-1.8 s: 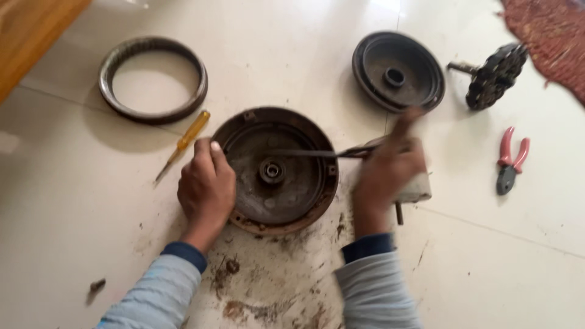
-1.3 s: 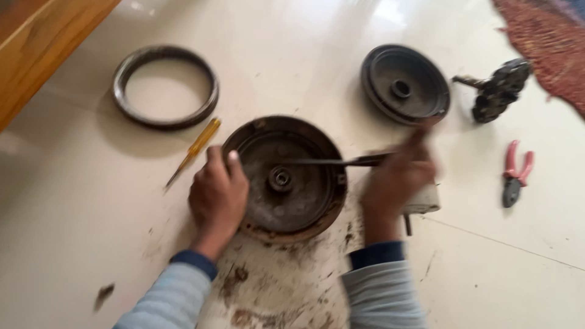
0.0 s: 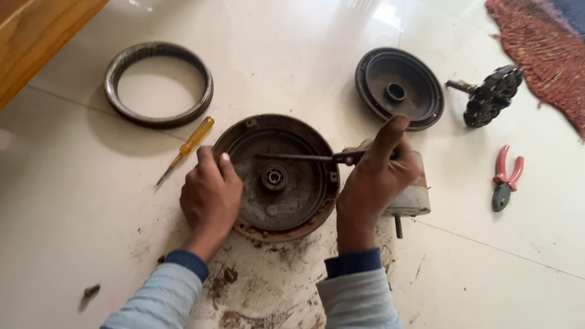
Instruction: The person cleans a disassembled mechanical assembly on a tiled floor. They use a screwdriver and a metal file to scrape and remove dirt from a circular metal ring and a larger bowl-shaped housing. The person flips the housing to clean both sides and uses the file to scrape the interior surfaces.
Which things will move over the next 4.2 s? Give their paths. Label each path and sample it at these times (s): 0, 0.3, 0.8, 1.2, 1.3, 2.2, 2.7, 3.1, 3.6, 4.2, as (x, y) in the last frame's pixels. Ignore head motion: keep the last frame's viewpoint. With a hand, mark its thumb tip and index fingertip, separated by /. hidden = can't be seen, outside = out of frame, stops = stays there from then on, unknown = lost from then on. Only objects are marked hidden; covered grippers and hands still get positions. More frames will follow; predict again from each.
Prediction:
rusty bowl-shaped metal housing: (274, 177) (275, 178) (273, 177) (275, 176) (273, 176) (271, 178) (271, 178) (273, 177) (257, 142) (262, 162)
long metal scraping tool with loop handle: (324, 158) (330, 158) (324, 157) (343, 152) (329, 157) (338, 157) (331, 158) (367, 149) (397, 144) (323, 135)
left hand: (224, 154)/(214, 155) (226, 157)/(216, 156) (225, 157)/(214, 156) (223, 158)/(217, 162) (225, 154)/(213, 157) (221, 156)/(209, 154) (221, 156)/(210, 155) (220, 144)/(217, 167) (252, 109)/(229, 103) (259, 176)/(249, 148)
right hand: (413, 127)/(379, 159) (408, 129)/(372, 158) (407, 123)/(374, 156) (407, 124)/(375, 156) (402, 121)/(373, 159) (396, 129)/(365, 161) (393, 129)/(364, 159) (487, 146)/(434, 164) (497, 152)/(466, 152) (329, 162)/(331, 176)

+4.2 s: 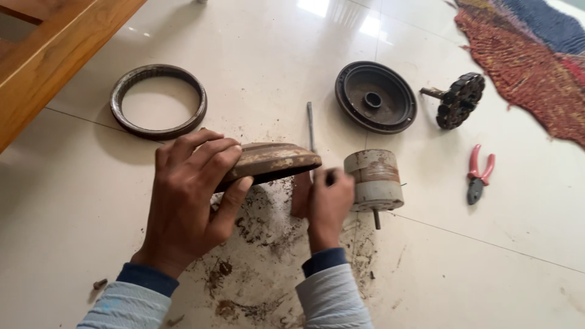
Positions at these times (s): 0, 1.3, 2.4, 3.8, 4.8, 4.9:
rusty bowl-shaped metal housing: (251, 164) (233, 195) (244, 192) (259, 193) (249, 187) (248, 189)
left hand: (248, 177)/(239, 152) (179, 184)/(191, 234) (174, 176)/(186, 234) (200, 201)/(208, 207) (185, 208)/(196, 211) (184, 206)/(197, 208)
right hand: (318, 167)/(321, 181) (280, 187)/(303, 168) (306, 173)/(312, 160) (334, 192)/(301, 189) (322, 187)/(286, 190) (323, 185)/(287, 190)

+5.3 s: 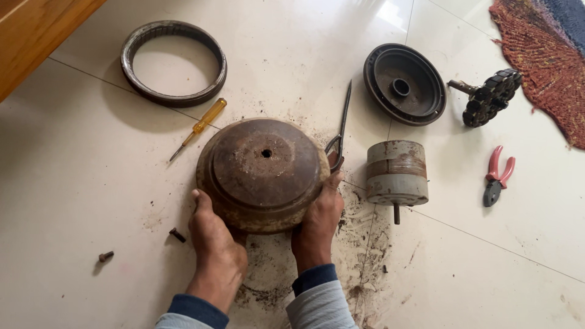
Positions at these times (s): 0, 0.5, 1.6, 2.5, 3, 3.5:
rusty bowl-shaped metal housing: (263, 175) (262, 172) (260, 174) (277, 164) (269, 157) (276, 159)
left hand: (199, 191)/(207, 204) (198, 180)/(203, 185) (194, 186)/(201, 193) (208, 164)/(229, 174) (188, 160)/(197, 174) (262, 173)/(260, 141)
right hand: (340, 178)/(303, 173) (341, 173)/(302, 169) (335, 170)/(301, 165) (357, 158)/(328, 151) (360, 145)/(355, 154) (353, 141)/(343, 150)

